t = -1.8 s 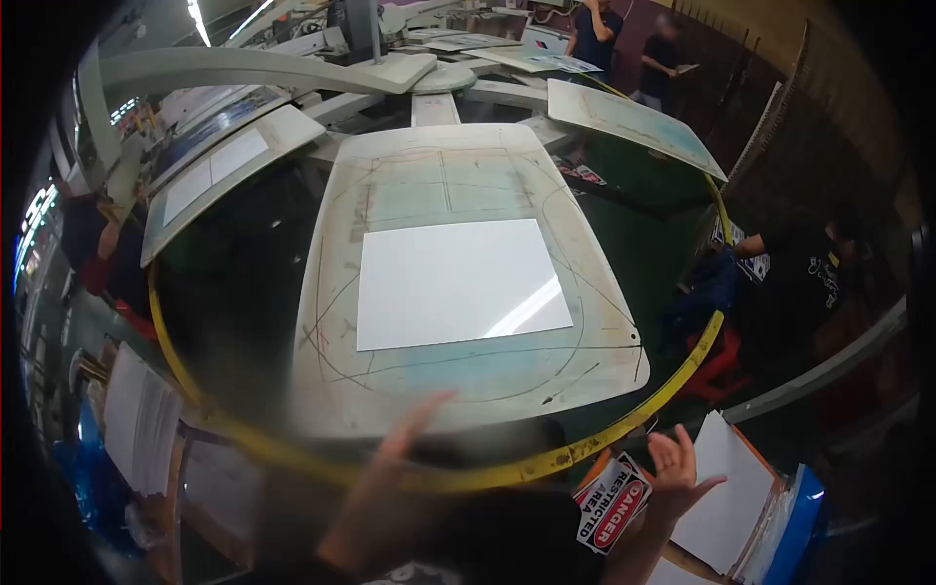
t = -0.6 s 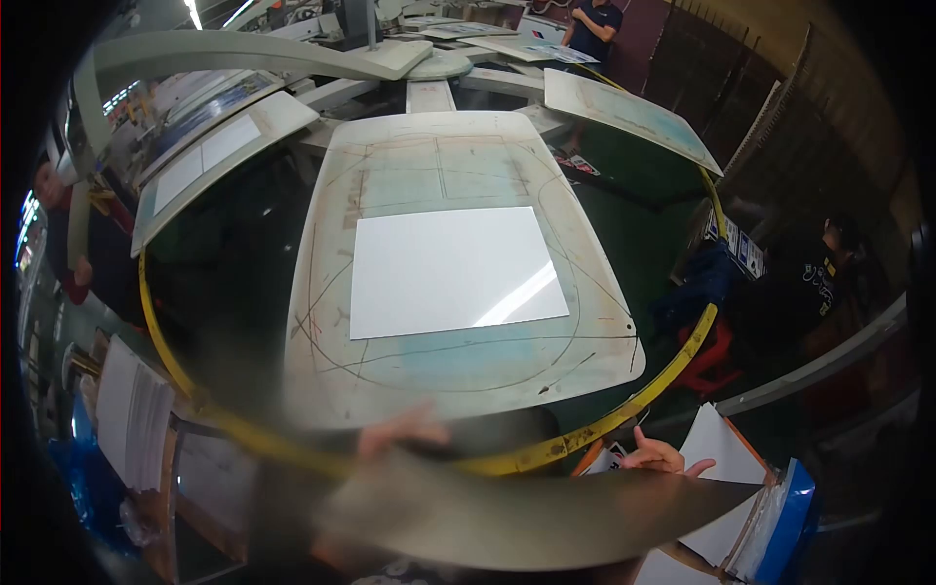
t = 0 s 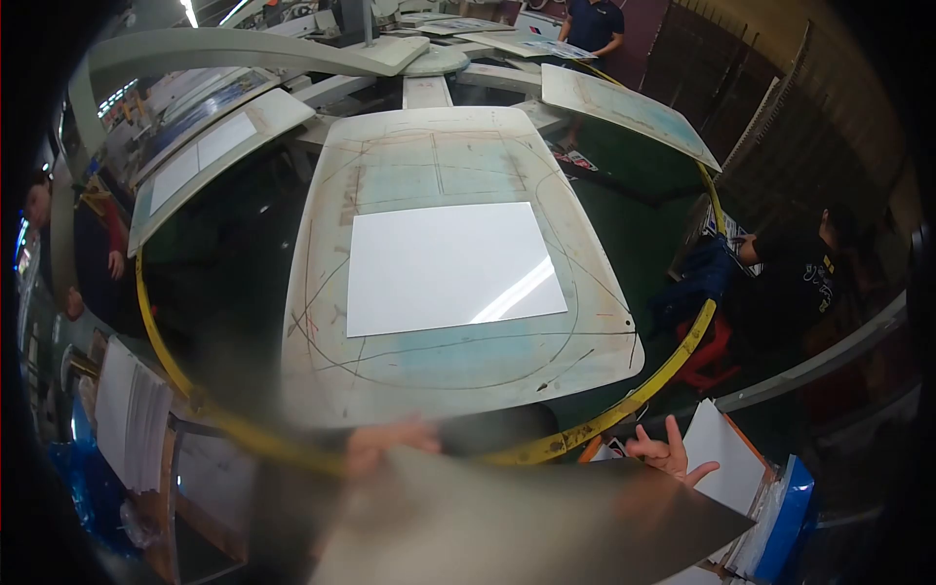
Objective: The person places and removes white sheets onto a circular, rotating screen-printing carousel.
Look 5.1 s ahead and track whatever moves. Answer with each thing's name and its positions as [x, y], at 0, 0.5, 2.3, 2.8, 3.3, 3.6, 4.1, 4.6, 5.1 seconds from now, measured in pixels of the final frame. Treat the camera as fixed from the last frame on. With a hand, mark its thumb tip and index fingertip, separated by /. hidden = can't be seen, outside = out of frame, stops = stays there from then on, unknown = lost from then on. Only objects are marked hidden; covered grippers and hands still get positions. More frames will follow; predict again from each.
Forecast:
glossy white sheet: [526, 526] [517, 534] hidden hidden [608, 547] [607, 519] [603, 505] [604, 471] [598, 455]
left hand: [368, 460]/[421, 425] [341, 452]/[309, 378] unknown
right hand: [724, 469]/[666, 418] [719, 466]/[641, 448] unknown

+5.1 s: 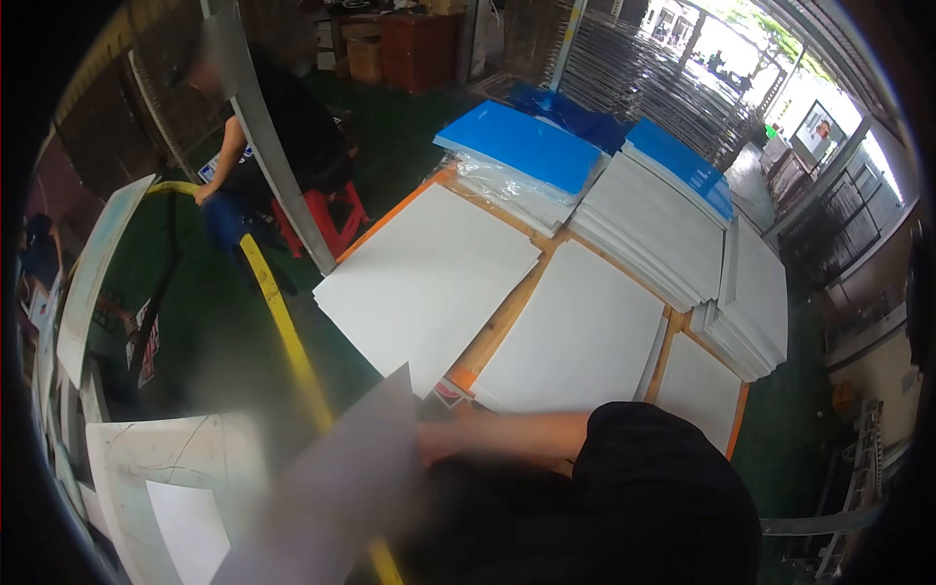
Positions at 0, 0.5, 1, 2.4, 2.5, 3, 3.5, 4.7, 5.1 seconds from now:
glossy white sheet: [336, 490] [357, 540] [344, 568] [351, 565] [318, 567] outside [202, 580] [210, 577] [214, 577]
left hand: outside/[255, 575] outside outside outside outside outside outside outside outside
right hand: [380, 436]/[371, 456] [413, 429]/[411, 453] [360, 452]/[350, 476] [396, 381]/[353, 416] [397, 368]/[351, 401] [261, 529]/[228, 473] [193, 521]/[171, 477] [205, 530]/[168, 489] [208, 531]/[173, 489]

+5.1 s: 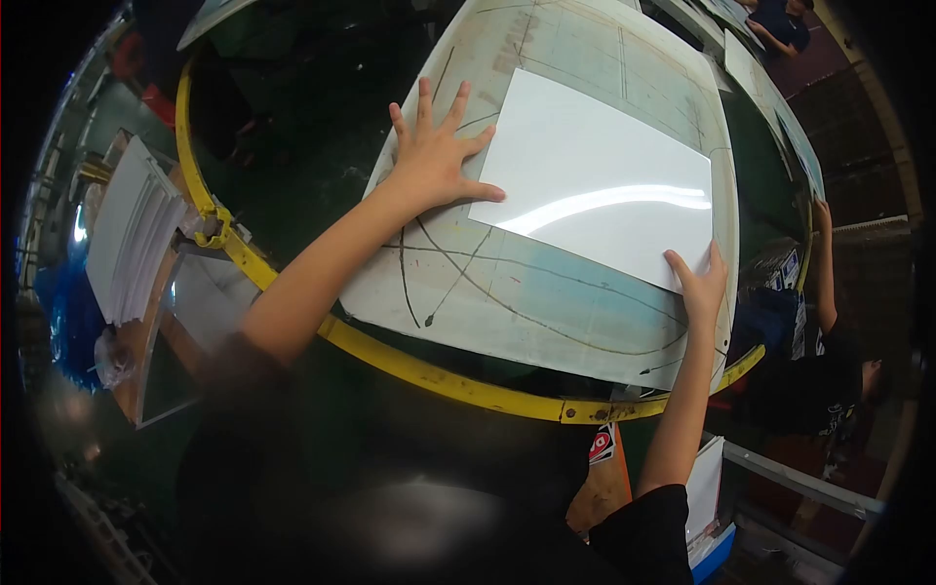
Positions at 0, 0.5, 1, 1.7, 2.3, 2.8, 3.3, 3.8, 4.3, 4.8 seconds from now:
glossy white sheet: [600, 178] [597, 177] [618, 192] [644, 216] stops
glossy white sheet: [705, 486] [705, 486] [705, 486] [705, 486] [705, 486] [688, 522] [719, 566] [743, 501] [649, 515] [689, 497]
left hand: [498, 204]/[488, 134] [499, 203]/[490, 131] [501, 202]/[536, 144] outside outside [624, 569]/[628, 555] outside/[683, 553] outside/[683, 512] [670, 577]/[670, 510] [617, 546]/[625, 512]
right hand: [668, 254]/[712, 241] [667, 255]/[709, 240] [671, 279]/[686, 258] [601, 553]/[625, 552] [631, 521]/[659, 497] [637, 527]/[666, 514] outside [620, 561]/[673, 547] [623, 512]/[641, 510] [672, 524]/[672, 497]

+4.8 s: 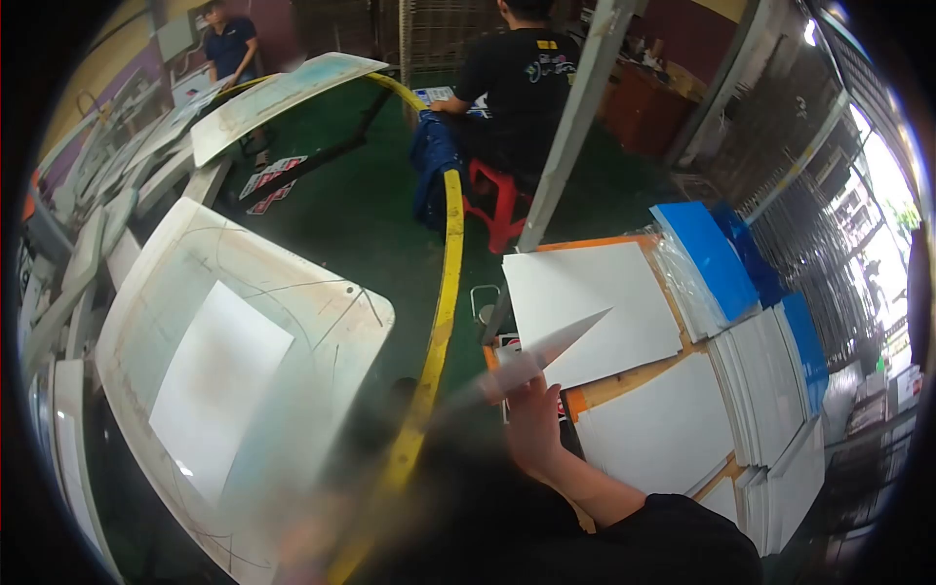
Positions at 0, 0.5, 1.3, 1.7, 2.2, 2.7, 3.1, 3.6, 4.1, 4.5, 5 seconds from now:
glossy white sheet: [446, 409] [498, 483] [456, 476] [462, 466] [458, 464] [453, 467] [461, 463] [470, 456] [447, 453] [429, 460] [411, 455]
left hand: outside/[360, 535] outside/[364, 564] outside/[348, 568] outside/[347, 559] outside/[343, 557] outside/[337, 556] [314, 577]/[345, 544] [378, 558]/[379, 516] [393, 579]/[384, 541] outside/[375, 553] outside/[349, 571]
right hand: [539, 386]/[511, 373] [500, 407]/[470, 402] [456, 397]/[442, 390] [472, 384]/[446, 369] [456, 386]/[443, 369] [453, 386]/[439, 373] [479, 368]/[459, 367] [565, 390]/[512, 398] [557, 399]/[513, 402] [538, 409]/[501, 403] [533, 409]/[505, 402]

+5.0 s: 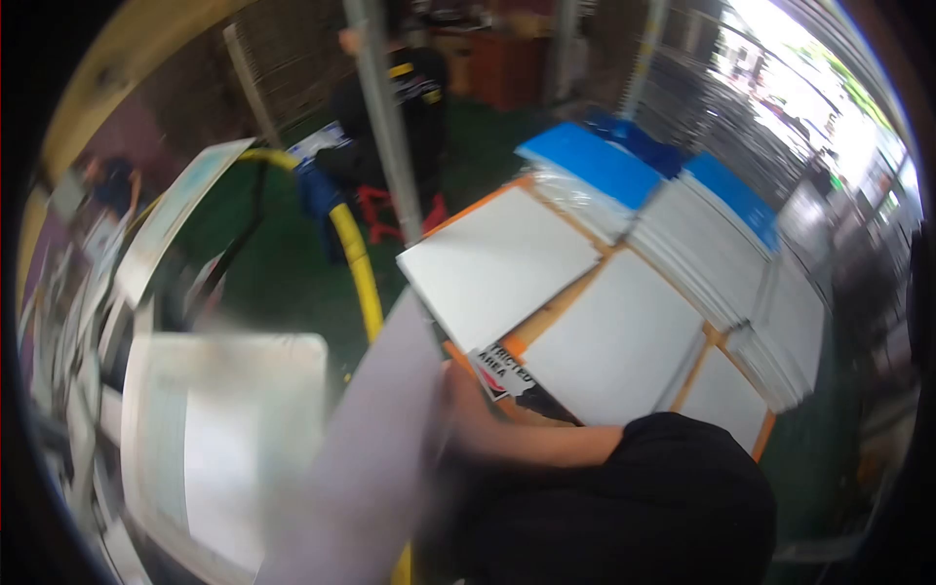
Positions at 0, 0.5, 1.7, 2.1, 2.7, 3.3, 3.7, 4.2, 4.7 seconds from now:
glossy white sheet: [366, 446] [440, 489] [452, 456] [459, 456] [467, 446] [401, 515] [311, 462] [226, 465] [222, 481]
left hand: [367, 576]/[355, 563] outside [368, 567]/[361, 571] [366, 576]/[361, 573] [364, 562]/[362, 558] [341, 563]/[345, 569] [310, 576]/[297, 575] [249, 561]/[216, 560] [252, 561]/[221, 561]
right hand: [457, 368]/[433, 374] [427, 397]/[418, 392] [431, 370]/[412, 397] [426, 368]/[405, 392] [429, 359]/[408, 381] [417, 357]/[414, 363] [347, 366]/[348, 361] [236, 389]/[237, 369] [228, 439]/[210, 398]

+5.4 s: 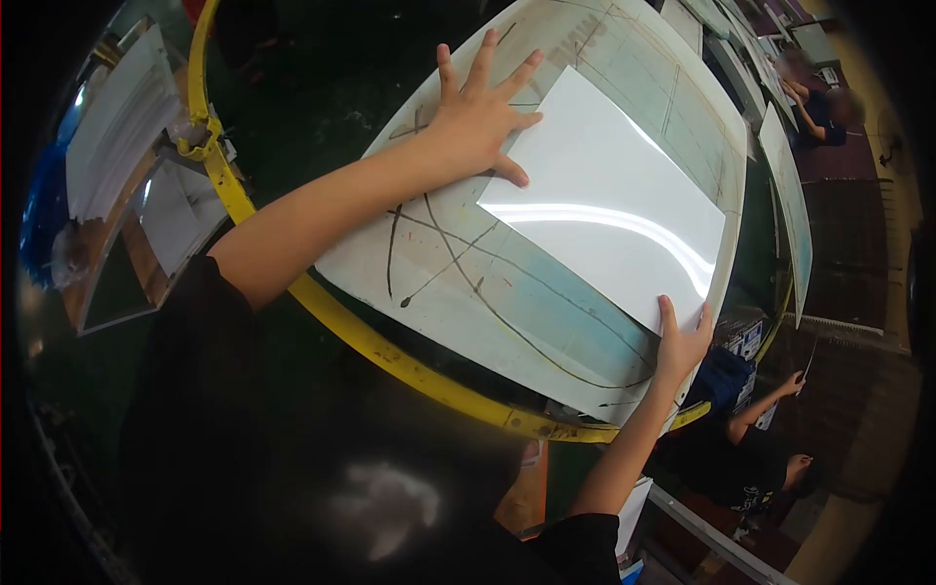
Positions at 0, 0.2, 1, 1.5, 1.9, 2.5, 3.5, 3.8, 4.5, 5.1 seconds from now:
glossy white sheet: [635, 512] [635, 512] [635, 512] [635, 512] [635, 512] [613, 551] [650, 583] [679, 560] [679, 406] [633, 221]
right hand: [665, 299]/[707, 304] [664, 298]/[705, 308] [654, 406]/[686, 385] [534, 560]/[564, 554] [552, 538]/[583, 532] [559, 543]/[581, 536] outside outside [628, 500]/[664, 506] [669, 325]/[716, 343]

